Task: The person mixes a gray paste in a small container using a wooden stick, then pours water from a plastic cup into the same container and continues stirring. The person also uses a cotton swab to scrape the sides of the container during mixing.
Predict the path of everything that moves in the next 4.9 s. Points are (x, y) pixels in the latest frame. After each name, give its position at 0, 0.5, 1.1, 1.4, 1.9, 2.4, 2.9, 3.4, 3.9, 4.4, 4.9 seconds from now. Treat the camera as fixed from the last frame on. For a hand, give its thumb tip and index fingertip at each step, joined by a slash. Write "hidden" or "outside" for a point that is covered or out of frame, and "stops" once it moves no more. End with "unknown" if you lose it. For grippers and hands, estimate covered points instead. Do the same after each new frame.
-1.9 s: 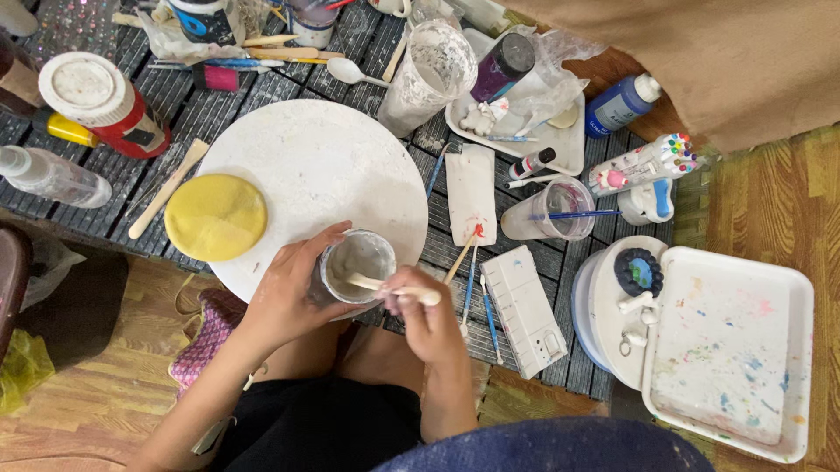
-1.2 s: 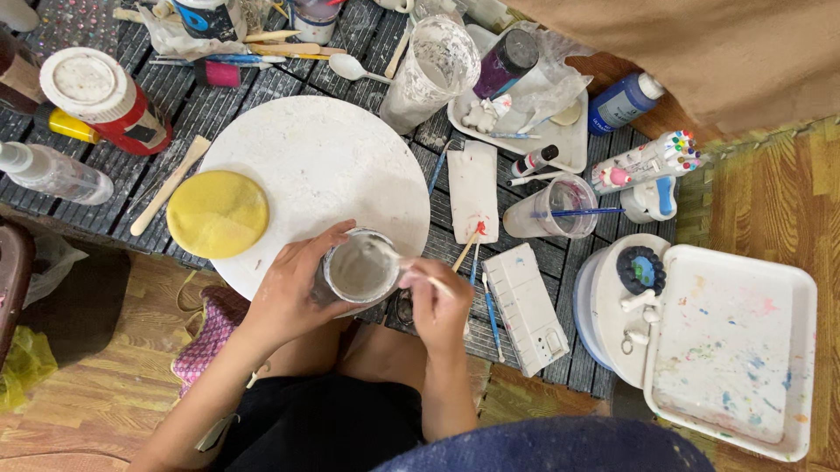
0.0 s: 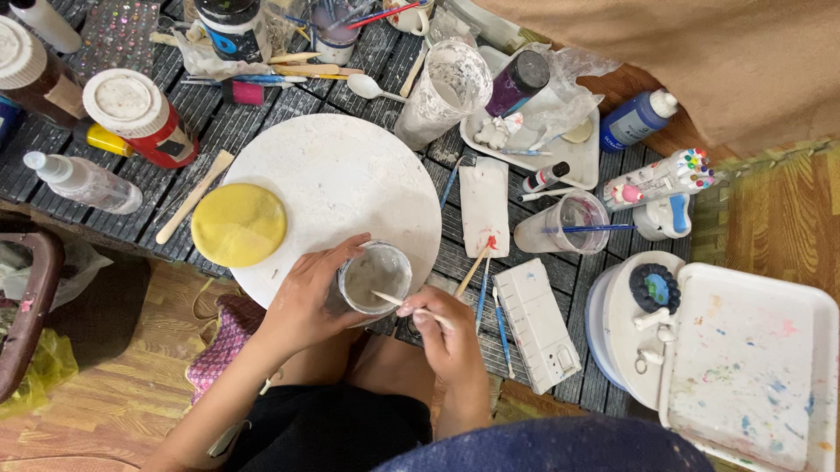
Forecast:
wooden stirring stick: (412, 308) (402, 295) (421, 305) (410, 312) (412, 312) (414, 314) (412, 317) (421, 310) (418, 309) (429, 309) (425, 254)
right hand: (422, 309)/(412, 312) (408, 296)/(396, 294) (428, 297)/(411, 303) (410, 301)/(396, 314) (424, 305)/(404, 313) (429, 313)/(411, 325) (426, 310)/(402, 321) (440, 306)/(413, 313) (433, 306)/(410, 316) (430, 307)/(419, 313) (420, 248)/(421, 259)

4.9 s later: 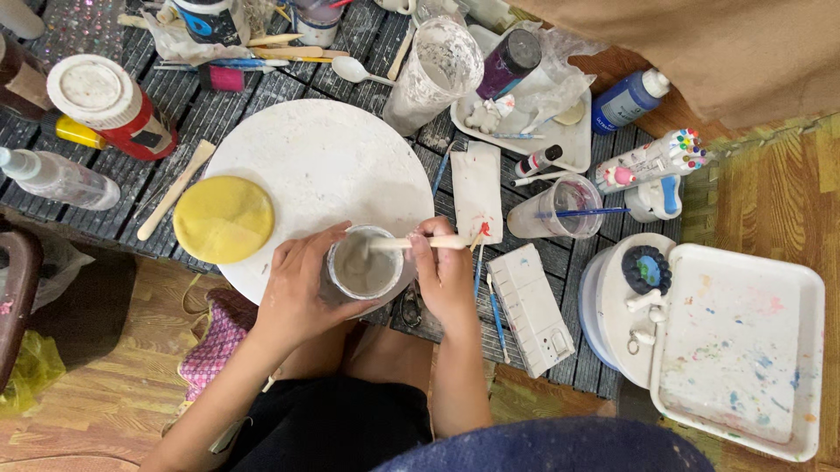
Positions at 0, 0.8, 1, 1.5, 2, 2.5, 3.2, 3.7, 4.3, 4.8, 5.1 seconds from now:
wooden stirring stick: (417, 243) (415, 259) (405, 265) (413, 282) (413, 258) (417, 257) (407, 277) (421, 257) (410, 258) (405, 266) (409, 269)
right hand: (413, 236)/(414, 248) (410, 245)/(408, 258) (399, 252)/(403, 261) (405, 266)/(407, 279) (407, 257)/(406, 260) (409, 255)/(405, 259) (407, 256)/(402, 264) (430, 254)/(425, 252) (411, 251)/(410, 249) (414, 269)/(409, 262) (421, 272)/(413, 269)

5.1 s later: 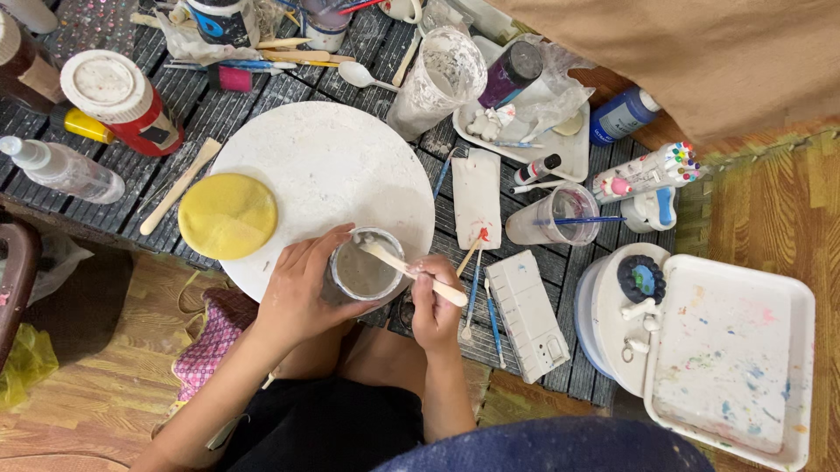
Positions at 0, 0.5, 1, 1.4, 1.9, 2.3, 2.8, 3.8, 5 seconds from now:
wooden stirring stick: (412, 271) (411, 267) (414, 264) (415, 272) (410, 265) (408, 244) (416, 255) (412, 251) (409, 272)
right hand: (424, 275)/(416, 271) (424, 270)/(414, 262) (425, 270)/(421, 260) (423, 275)/(421, 268) (414, 266)/(412, 263) (416, 241)/(406, 240) (434, 255)/(424, 251) (424, 255)/(415, 247) (413, 268)/(406, 266)

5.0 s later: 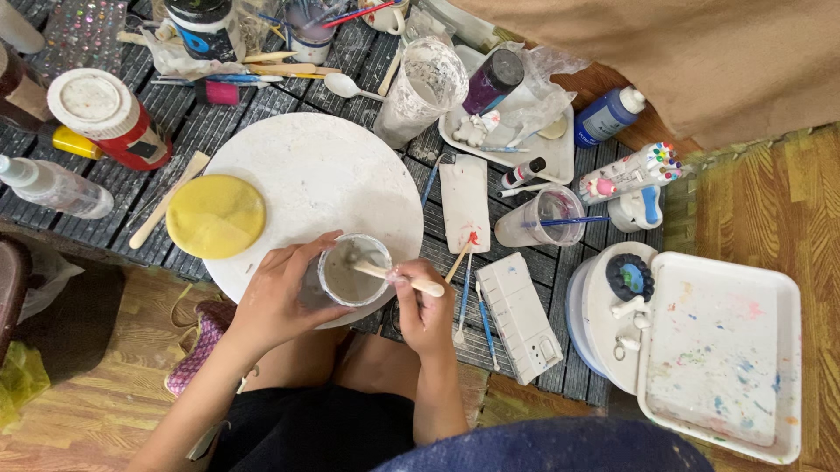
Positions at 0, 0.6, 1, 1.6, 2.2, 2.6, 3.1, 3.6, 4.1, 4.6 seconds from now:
wooden stirring stick: (398, 278) (397, 281) (402, 279) (405, 269) (405, 265) (390, 282) (412, 269) (396, 233) (400, 222) (401, 229)
left hand: (346, 309)/(331, 243) (343, 309)/(329, 243) (344, 308)/(330, 243) (344, 310)/(330, 244) (346, 308)/(329, 243) (345, 308)/(329, 242) (351, 320)/(328, 239) (356, 324)/(341, 241) (357, 327)/(341, 239) (352, 331)/(345, 243)
right hand: (401, 273)/(394, 272) (399, 277)/(394, 273) (401, 275)/(396, 273) (404, 268)/(397, 272) (402, 269)/(395, 272) (392, 278)/(383, 282) (417, 268)/(410, 267) (400, 222)/(394, 229) (418, 210)/(400, 224) (413, 227)/(394, 238)

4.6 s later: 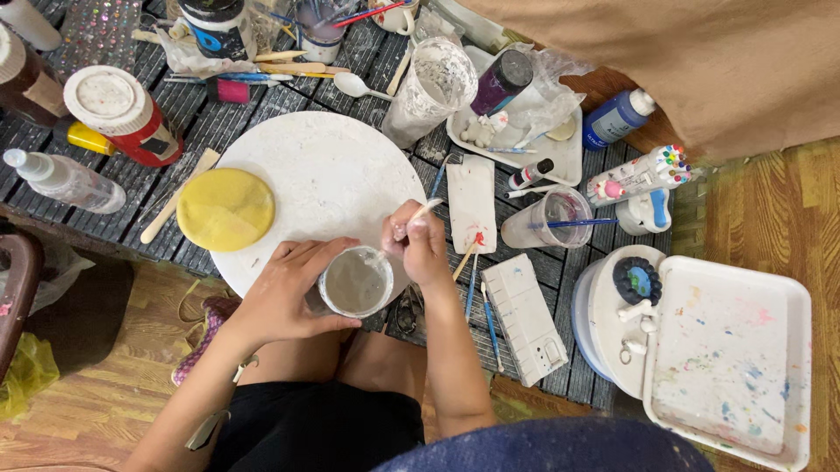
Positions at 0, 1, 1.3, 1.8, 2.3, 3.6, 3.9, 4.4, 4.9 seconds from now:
wooden stirring stick: (407, 228) (416, 235) (425, 263) (437, 269) (427, 298) (405, 301) (400, 290) (416, 288) (404, 301)
right hand: (420, 226)/(400, 237) (439, 223)/(415, 236) (455, 253)/(429, 259) (475, 265)/(447, 264) (467, 298)/(439, 292) (392, 289)/(405, 292) (389, 284)/(401, 284) (403, 283)/(416, 281) (390, 290)/(403, 290)

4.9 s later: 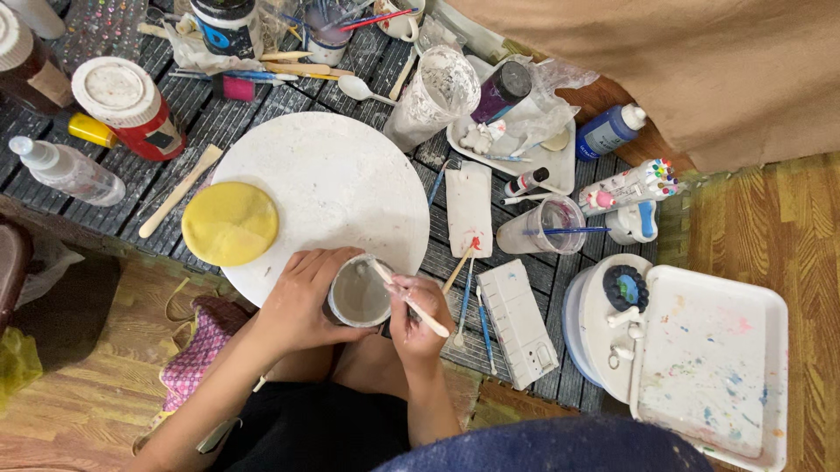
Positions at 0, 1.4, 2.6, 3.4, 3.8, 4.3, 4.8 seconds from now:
small clear plastic cup of gray paste: (361, 291) (354, 287) (337, 274) (331, 278) stops
wooden stirring stick: (409, 298) (410, 281) (418, 279) (363, 265) (357, 269) (355, 239) (379, 266)
left hand: (367, 328)/(357, 252) (361, 323)/(351, 243) (329, 317)/(324, 225) (341, 316)/(330, 228) (340, 316)/(327, 226) (335, 320)/(314, 208) (337, 322)/(313, 211)
right hand: (396, 286)/(410, 287) (396, 275)/(407, 273) (403, 275)/(424, 267) (348, 262)/(354, 257) (346, 268)/(349, 265) (339, 241)/(345, 229) (367, 264)/(364, 256)

